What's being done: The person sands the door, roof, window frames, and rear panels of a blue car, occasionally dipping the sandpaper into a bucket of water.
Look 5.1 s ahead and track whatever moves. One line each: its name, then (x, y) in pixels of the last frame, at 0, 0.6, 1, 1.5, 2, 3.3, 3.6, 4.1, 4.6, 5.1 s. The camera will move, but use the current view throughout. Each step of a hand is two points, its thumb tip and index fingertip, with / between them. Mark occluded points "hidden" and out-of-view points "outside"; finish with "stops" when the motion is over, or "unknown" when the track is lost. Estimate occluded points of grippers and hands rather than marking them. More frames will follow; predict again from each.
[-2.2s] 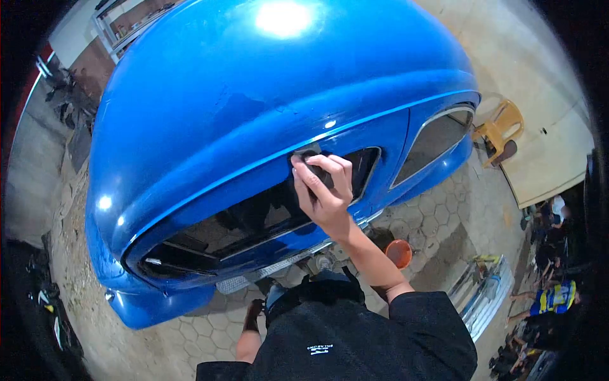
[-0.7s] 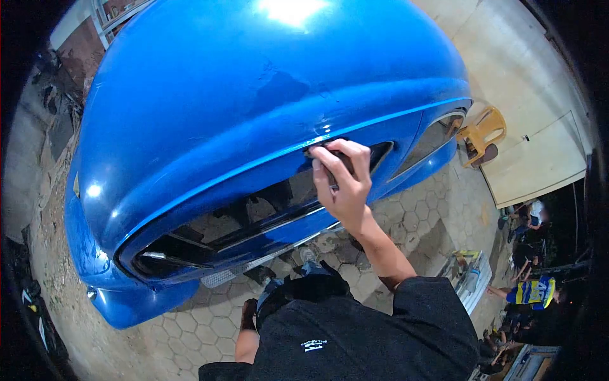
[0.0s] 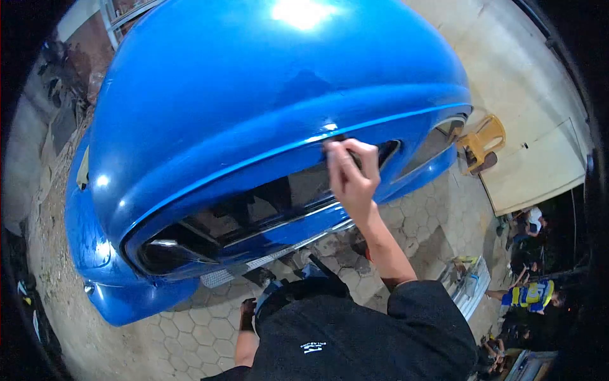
folded grey sandpaper: (337, 144) (166, 215) (154, 231) (164, 225) (139, 240) (171, 280) (227, 256) (287, 231) (350, 208) (362, 197)
left hand: (251, 296)/(254, 293) (249, 282)/(251, 283) (239, 332)/(245, 331) (230, 307)/(232, 305) (212, 256)/(184, 247) (194, 337)/(198, 333) (222, 346)/(226, 345) (220, 322)/(223, 321) (247, 328)/(251, 328) (248, 294)/(251, 293)
right hand: (336, 153)/(333, 142) (174, 228)/(160, 225) (171, 246)/(154, 247) (187, 235)/(163, 237) (155, 246)/(140, 244) (180, 284)/(169, 282) (234, 266)/(216, 261) (291, 244)/(277, 233) (338, 222)/(342, 205) (355, 197)/(371, 198)

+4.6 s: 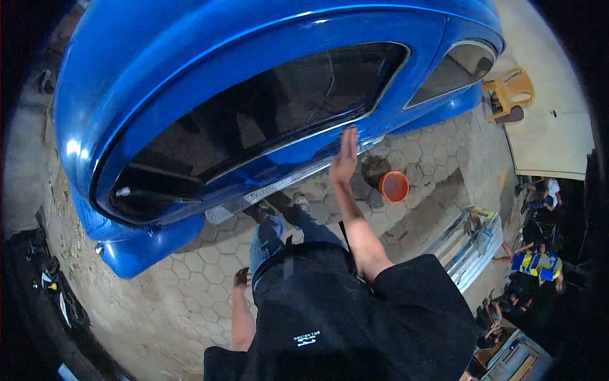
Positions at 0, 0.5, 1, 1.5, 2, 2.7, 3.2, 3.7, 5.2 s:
folded grey sandpaper: (349, 133) (365, 122) (411, 96) (415, 64) (427, 45) (388, 23) (251, 50) (233, 57) (116, 206)
left hand: (244, 267)/(249, 267) (244, 230)/(247, 229) (249, 218)/(251, 218) (300, 218)/(301, 218) (314, 243)/(314, 241) (309, 257)/(310, 257) (282, 280)/(287, 279) (262, 267)/(264, 264) (176, 279)/(181, 277)
right hand: (335, 149)/(339, 130) (356, 120)/(377, 123) (386, 101)/(413, 93) (388, 81)/(405, 61) (400, 70)/(426, 44) (351, 50)/(397, 17) (223, 94)/(255, 35) (212, 102)/(212, 60) (122, 224)/(113, 219)

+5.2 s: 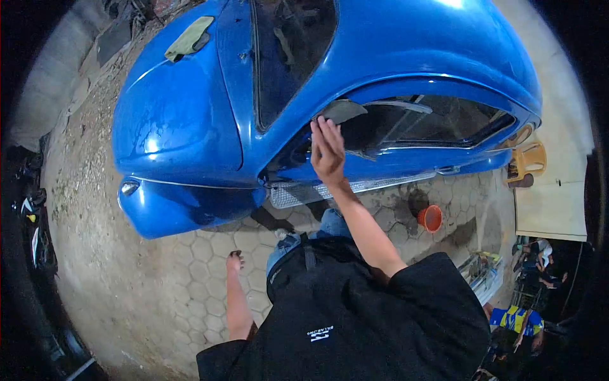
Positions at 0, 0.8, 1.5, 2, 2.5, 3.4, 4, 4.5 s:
folded grey sandpaper: (338, 112) (336, 112) (286, 173) (279, 175) (338, 171) (444, 156) (483, 152) (523, 123)
left hand: (235, 252)/(240, 251) (326, 129)/(321, 128) (272, 172)/(273, 182) (274, 170)/(271, 175) (327, 171)/(324, 170) (320, 213)/(321, 212) (352, 223)/(348, 223) (348, 220)/(348, 222)
right hand: (315, 137)/(313, 124) (330, 132)/(329, 112) (309, 183)/(302, 173) (293, 165)/(286, 167) (356, 175)/(351, 172) (440, 156)/(445, 161) (480, 150)/(480, 154) (517, 126)/(525, 125)

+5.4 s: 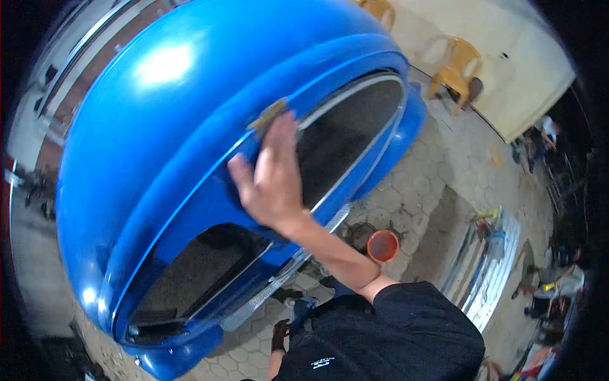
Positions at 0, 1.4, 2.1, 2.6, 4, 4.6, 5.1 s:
folded grey sandpaper: (270, 117) (384, 289) (411, 252) (383, 239) (340, 94) (313, 118) (295, 118)
left hand: (285, 320)/(286, 321) (285, 307)/(286, 307) (374, 277)/(374, 278) (383, 272)/(376, 268) (287, 217)/(271, 207) (251, 197)/(231, 178) (178, 238)/(151, 226)
right hand: (237, 157)/(286, 117) (385, 275)/(380, 278) (407, 249)/(406, 249) (383, 238)/(383, 237) (335, 114)/(341, 87) (311, 163)/(311, 121) (274, 168)/(289, 115)

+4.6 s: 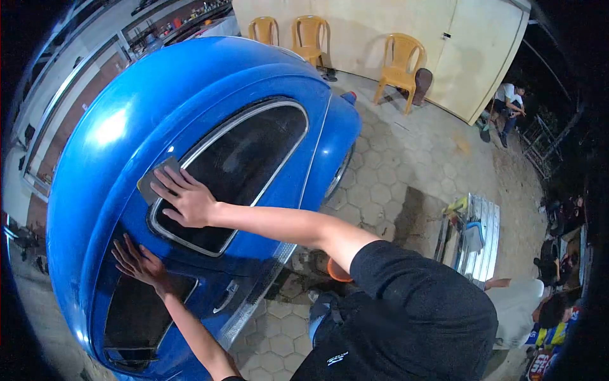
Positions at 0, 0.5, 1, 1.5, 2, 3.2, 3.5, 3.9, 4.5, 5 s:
folded grey sandpaper: (159, 181) (149, 185) (140, 189) (134, 193) (137, 196) (175, 142) (199, 120) (238, 96) (299, 82) (321, 89)
left hand: (140, 243)/(125, 233) (102, 271)/(86, 264) (97, 272)/(89, 264) (98, 273)/(92, 264) (97, 273)/(92, 263) (97, 275)/(90, 265) (96, 274)/(89, 264) (100, 276)/(90, 264) (187, 134)/(173, 122) (276, 78)/(271, 69)
right hand: (168, 214)/(155, 186) (145, 222)/(143, 184) (137, 220)/(139, 186) (135, 218)/(134, 187) (142, 217)/(136, 189) (155, 153)/(187, 130) (178, 123)/(211, 110) (219, 92)/(249, 92) (290, 66)/(303, 80) (316, 88)/(319, 90)

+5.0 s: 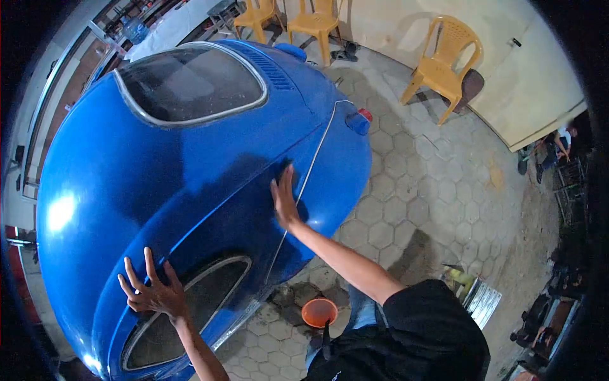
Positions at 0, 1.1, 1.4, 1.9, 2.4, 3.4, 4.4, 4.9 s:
folded grey sandpaper: (286, 171) (265, 203) (243, 207) (218, 226) (168, 260) (129, 312) (112, 369) (114, 379)
left hand: (162, 260)/(146, 248) (160, 261)/(143, 251) (161, 263)/(144, 254) (163, 309)/(151, 303) (355, 339)/(358, 339) (281, 344)/(284, 343) (262, 359)/(266, 357) outside
right hand: (273, 180)/(287, 167) (256, 219)/(268, 198) (233, 243)/(244, 207) (233, 251)/(213, 232) (187, 285)/(165, 269) (151, 326)/(133, 321) (132, 375)/(116, 372) outside/(115, 379)

